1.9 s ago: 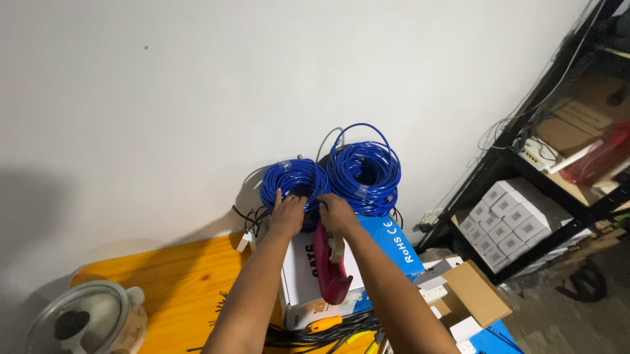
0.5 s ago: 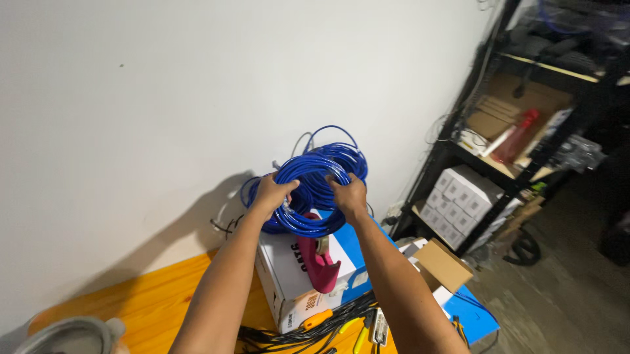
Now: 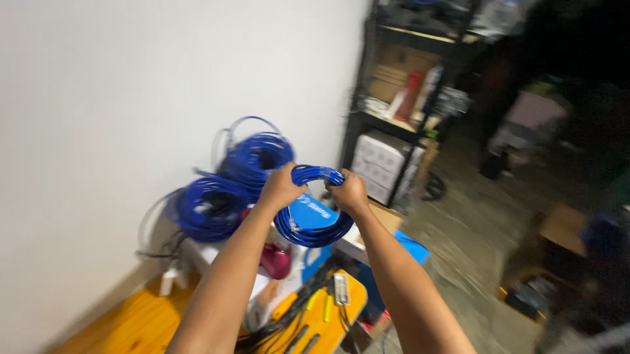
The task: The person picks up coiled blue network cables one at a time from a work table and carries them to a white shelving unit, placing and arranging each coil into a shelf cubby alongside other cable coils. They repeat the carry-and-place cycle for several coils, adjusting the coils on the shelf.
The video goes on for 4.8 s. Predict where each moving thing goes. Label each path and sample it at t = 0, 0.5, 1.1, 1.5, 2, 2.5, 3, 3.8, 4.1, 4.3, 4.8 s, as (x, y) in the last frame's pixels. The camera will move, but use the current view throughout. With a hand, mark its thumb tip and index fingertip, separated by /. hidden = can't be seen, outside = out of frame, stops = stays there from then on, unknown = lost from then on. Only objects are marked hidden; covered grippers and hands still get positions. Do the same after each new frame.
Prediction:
small blue network cable coil: (313, 206) (424, 264) outside outside outside hidden hidden hidden hidden hidden hidden
left hand: (306, 185)/(298, 168) (424, 230)/(427, 225) outside outside unknown
right hand: (327, 183)/(334, 182) (439, 241)/(448, 236) outside outside unknown

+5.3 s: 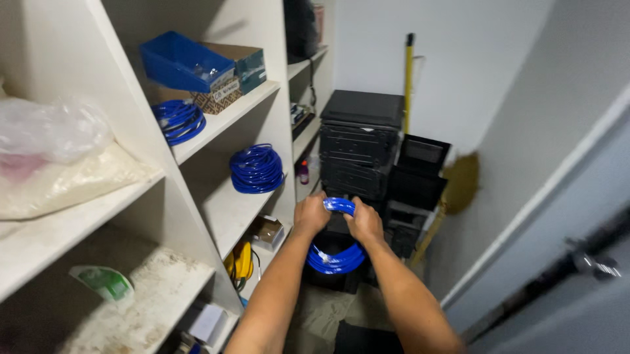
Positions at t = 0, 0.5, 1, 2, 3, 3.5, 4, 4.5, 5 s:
small blue network cable coil: (335, 236) (300, 204) (243, 214) (219, 219) (218, 218) (221, 215) (220, 218) (222, 212) (219, 217)
left hand: (325, 208)/(324, 203) (285, 200)/(269, 200) (224, 215)/(206, 219) (236, 242)/(218, 231) (234, 238)/(220, 229) (237, 244)/(226, 226) (233, 241)/(226, 227) (244, 230)/(228, 215) (240, 237)/(227, 220)
right hand: (345, 216)/(352, 209) (309, 185)/(315, 182) (256, 201)/(265, 200) (228, 229)/(223, 220) (240, 233)/(223, 225) (237, 224)/(226, 221) (244, 192)/(232, 171) (248, 197)/(238, 165) (246, 197)/(235, 171)

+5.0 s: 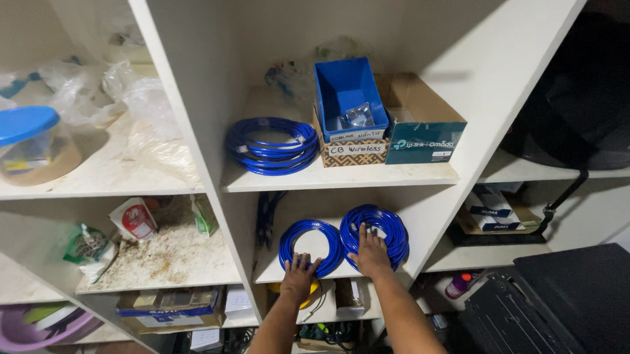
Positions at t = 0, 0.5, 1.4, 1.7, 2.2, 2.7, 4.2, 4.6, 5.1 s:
small blue network cable coil: (312, 248) (310, 246) (306, 245) (305, 245) (304, 246) stops
left hand: (313, 280)/(320, 256) (314, 263)/(311, 233) (304, 281)/(301, 255) (294, 278)/(297, 252) (297, 289)/(296, 258) (325, 194)/(325, 181) (333, 140)/(339, 122) (339, 240)/(347, 220) (300, 286)/(311, 257)
right hand: (349, 255)/(365, 223) (315, 257)/(314, 229) (309, 273)/(305, 255) (307, 273)/(303, 254) (307, 274)/(304, 255) (336, 206)/(342, 203) (373, 133)/(381, 121) (357, 225)/(365, 207) (345, 257)/(354, 230)

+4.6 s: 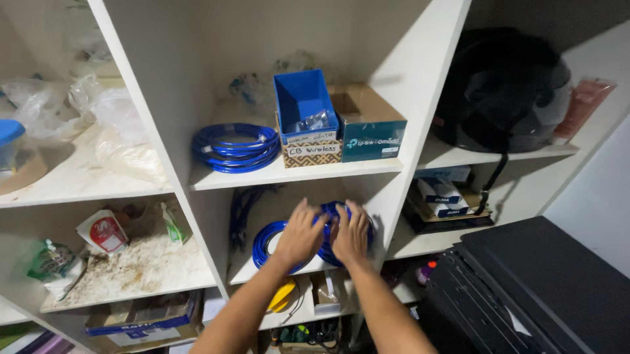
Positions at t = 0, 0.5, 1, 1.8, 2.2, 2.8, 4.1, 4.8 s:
left hand: (318, 233)/(324, 214) (285, 286)/(294, 258) (285, 280)/(290, 254) (203, 322)/(196, 311) outside outside outside outside
right hand: (334, 218)/(340, 201) (326, 254)/(333, 228) (320, 255)/(326, 225) (201, 317)/(206, 310) outside outside outside outside

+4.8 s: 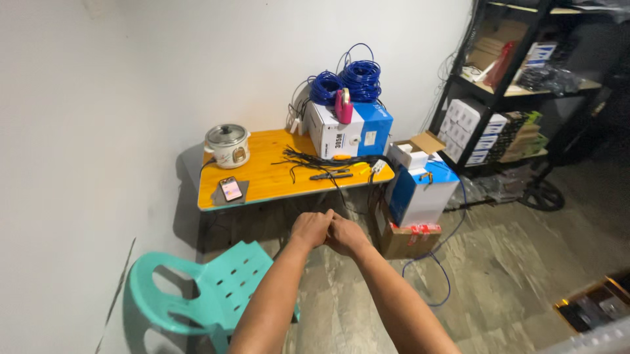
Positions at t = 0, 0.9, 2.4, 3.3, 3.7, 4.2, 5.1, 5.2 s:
blue network cable coil: (327, 85) (327, 85) (326, 82) (331, 63) (332, 66) (329, 69) (322, 76) (320, 76)
left hand: (324, 231)/(326, 219) (333, 138)/(334, 133) (328, 103)/(331, 96) (327, 59)/(318, 52) (324, 69)/(321, 69) (320, 70)/(317, 71) (314, 78)/(309, 82) (311, 74)/(309, 81)
right hand: (324, 234)/(326, 227) (332, 132)/(338, 135) (335, 103)/(339, 105) (337, 65)/(341, 65) (339, 69)/(341, 65) (341, 69)/(345, 72) (340, 82)/(337, 80) (341, 84)/(338, 80)

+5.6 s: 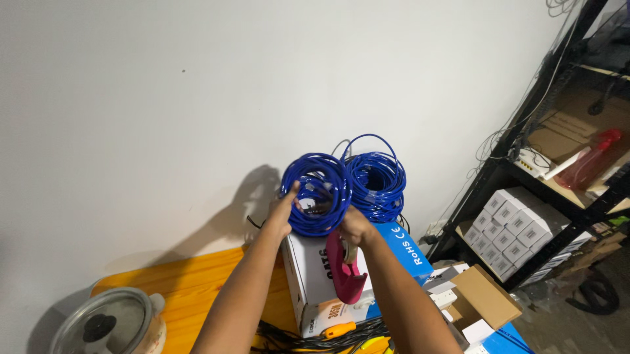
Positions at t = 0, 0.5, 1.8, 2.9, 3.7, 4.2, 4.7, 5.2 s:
blue network cable coil: (316, 194) (323, 194) (354, 219) (494, 282) outside hidden hidden hidden
left hand: (296, 183)/(297, 197) (310, 185)/(294, 192) (364, 203)/(363, 175) (497, 268)/(505, 248) outside unknown
right hand: (329, 203)/(320, 200) (378, 182)/(348, 182) (367, 215)/(368, 202) (499, 274)/(505, 255) outside unknown

